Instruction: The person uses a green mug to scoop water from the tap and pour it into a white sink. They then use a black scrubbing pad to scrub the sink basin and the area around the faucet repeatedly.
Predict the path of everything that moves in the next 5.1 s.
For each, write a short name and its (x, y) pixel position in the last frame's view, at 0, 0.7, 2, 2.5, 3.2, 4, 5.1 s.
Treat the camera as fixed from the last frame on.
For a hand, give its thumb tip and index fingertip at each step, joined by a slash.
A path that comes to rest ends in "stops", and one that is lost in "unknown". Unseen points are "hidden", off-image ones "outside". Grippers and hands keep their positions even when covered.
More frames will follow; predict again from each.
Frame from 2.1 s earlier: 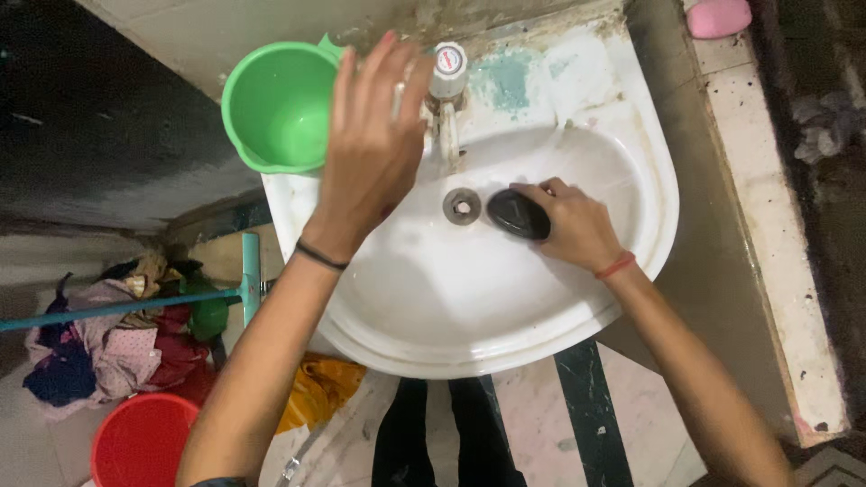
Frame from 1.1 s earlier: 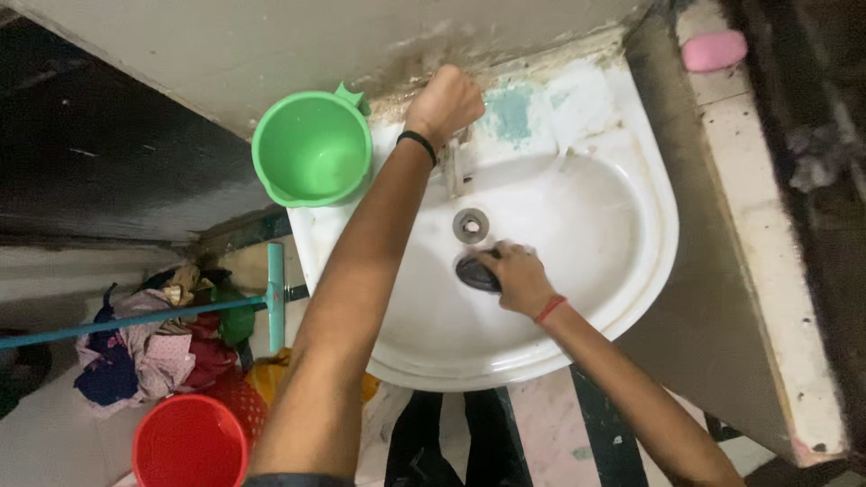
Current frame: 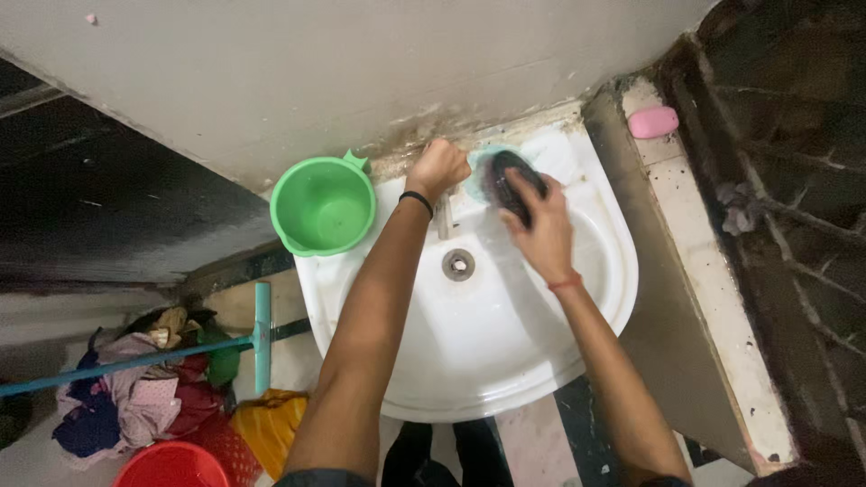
black scrub brush: (517, 185) (524, 148) (566, 203) (618, 280) (585, 210) (589, 210) (613, 258)
left hand: (447, 165)/(441, 176) (445, 171)/(436, 178) (427, 169)/(423, 174) (424, 173)/(420, 173) (513, 246)/(533, 206) (498, 262)/(515, 209) (434, 163)/(430, 151)
right hand: (502, 216)/(514, 173) (495, 166)/(517, 141) (535, 230)/(555, 194) (594, 283)/(612, 246) (564, 240)/(587, 198) (568, 234)/(592, 198) (584, 278)/(608, 239)

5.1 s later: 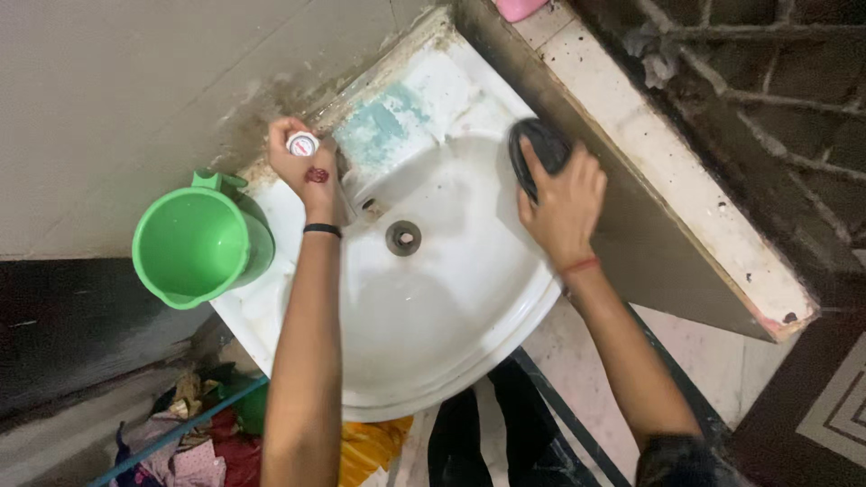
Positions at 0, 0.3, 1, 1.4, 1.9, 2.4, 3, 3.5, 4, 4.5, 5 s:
black scrub brush: (539, 156) (526, 135) (485, 123) (488, 111) (493, 118) (557, 192) (547, 181) (525, 155) (495, 144) (498, 140) (514, 123)
white tap knob: (303, 145) (303, 139) hidden hidden (326, 153) stops
left hand: (316, 136)/(301, 125) (334, 149)/(310, 130) (312, 143)/(314, 138) (318, 142)/(308, 122) (398, 182)/(388, 146) (543, 325)/(500, 276) (543, 332)/(502, 287) (499, 289)/(490, 278) (495, 295)/(486, 288) (489, 291)/(482, 280) (535, 138)/(469, 108)
right hand: (520, 189)/(523, 138) (512, 174)/(510, 120) (474, 160)/(476, 112) (469, 139)/(478, 90) (479, 153)/(483, 103) (536, 217)/(545, 170) (525, 208)/(536, 162) (504, 174)/(512, 131) (480, 176)/(481, 129) (479, 171)/(487, 124) (514, 193)/(543, 138)

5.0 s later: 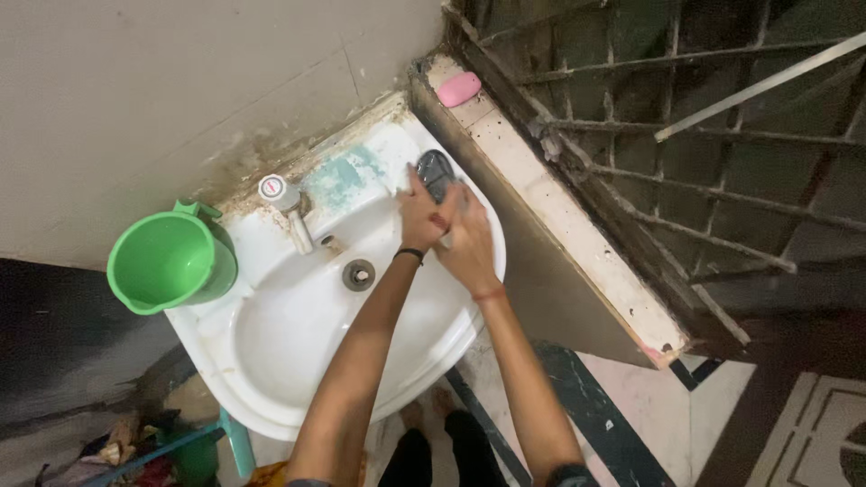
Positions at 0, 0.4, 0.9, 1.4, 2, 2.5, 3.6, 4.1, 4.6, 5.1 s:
black scrub brush: (434, 177) (454, 206) (454, 229) (456, 214) (433, 175) (463, 205) (469, 202) (429, 155) (466, 199) (466, 197)
left hand: (457, 190)/(404, 165) (477, 219)/(435, 177) (471, 245)/(446, 200) (475, 231)/(452, 183) (456, 191)/(430, 144) (474, 223)/(459, 168) (484, 214)/(467, 165) (456, 178)/(434, 128) (485, 223)/(472, 167) (479, 224)/(474, 167)
right hand: (433, 233)/(452, 188) (483, 225)/(496, 202) (491, 221)/(491, 203) (486, 223)/(489, 206) (487, 226)/(491, 207) (488, 224)/(494, 205) (494, 223)/(498, 211) (496, 225)/(499, 217) stops

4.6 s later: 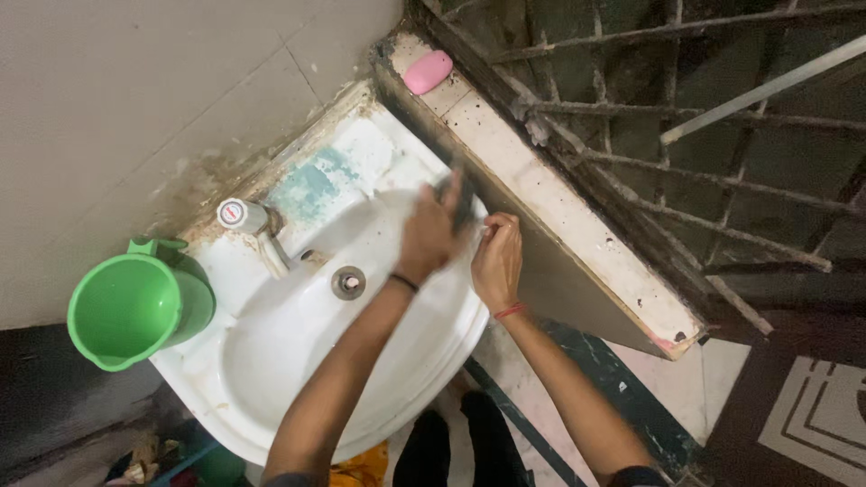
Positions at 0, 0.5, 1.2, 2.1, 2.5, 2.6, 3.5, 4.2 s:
black scrub brush: (455, 203) (454, 201) (437, 179) (416, 171) (417, 251) (410, 239) (435, 239) (410, 231)
left hand: (477, 226)/(457, 169) (471, 228)/(460, 167) (462, 197)/(436, 143) (446, 190)/(415, 140) (440, 249)/(400, 222) (434, 238)/(394, 222) (451, 260)/(436, 216) (429, 246)/(400, 209)

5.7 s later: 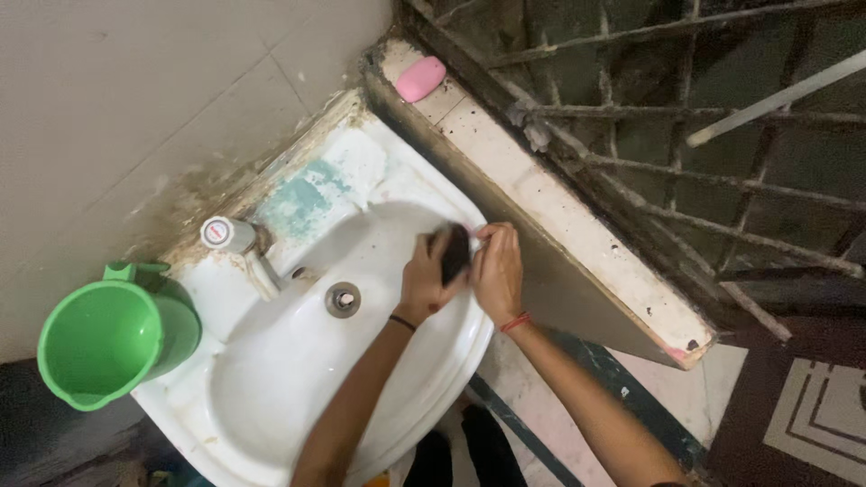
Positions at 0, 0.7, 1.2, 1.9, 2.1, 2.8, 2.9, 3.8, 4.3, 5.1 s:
black scrub brush: (452, 253) (435, 282) (444, 261) (426, 254) (452, 284) (457, 275) (457, 266) (440, 251) (433, 257) (442, 257)
left hand: (467, 273)/(447, 228) (444, 306)/(435, 257) (456, 273)/(426, 240) (449, 271)/(420, 233) (466, 310)/(453, 264) (474, 294)/(458, 255) (470, 287)/(463, 247) (461, 259)/(437, 231) (455, 271)/(433, 235) (460, 267)/(434, 237)

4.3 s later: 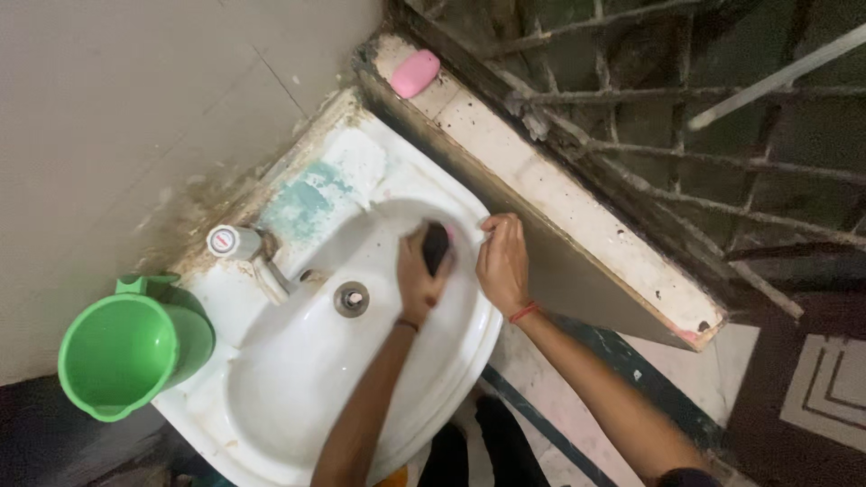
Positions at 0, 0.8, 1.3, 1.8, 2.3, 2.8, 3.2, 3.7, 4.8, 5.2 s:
black scrub brush: (434, 248) (444, 247) (458, 266) (393, 238) (391, 274) (375, 256) (366, 236) (357, 203) (361, 225) (379, 253)
left hand: (457, 261)/(434, 226) (463, 257)/(435, 227) (474, 274)/(460, 242) (422, 238)/(387, 222) (417, 269)/(378, 260) (379, 269)/(356, 244) (282, 227)/(262, 206) (278, 235)/(268, 222) (264, 229)/(263, 220) (267, 228)/(265, 218)
right hand: (492, 238)/(488, 227) (492, 238)/(488, 227) (493, 238)/(487, 227) (488, 243)/(485, 232) (455, 268)/(450, 249) (375, 267)/(402, 230) (343, 254)/(394, 217) (336, 228)/(356, 181) (349, 254)/(350, 199) (362, 276)/(372, 224)

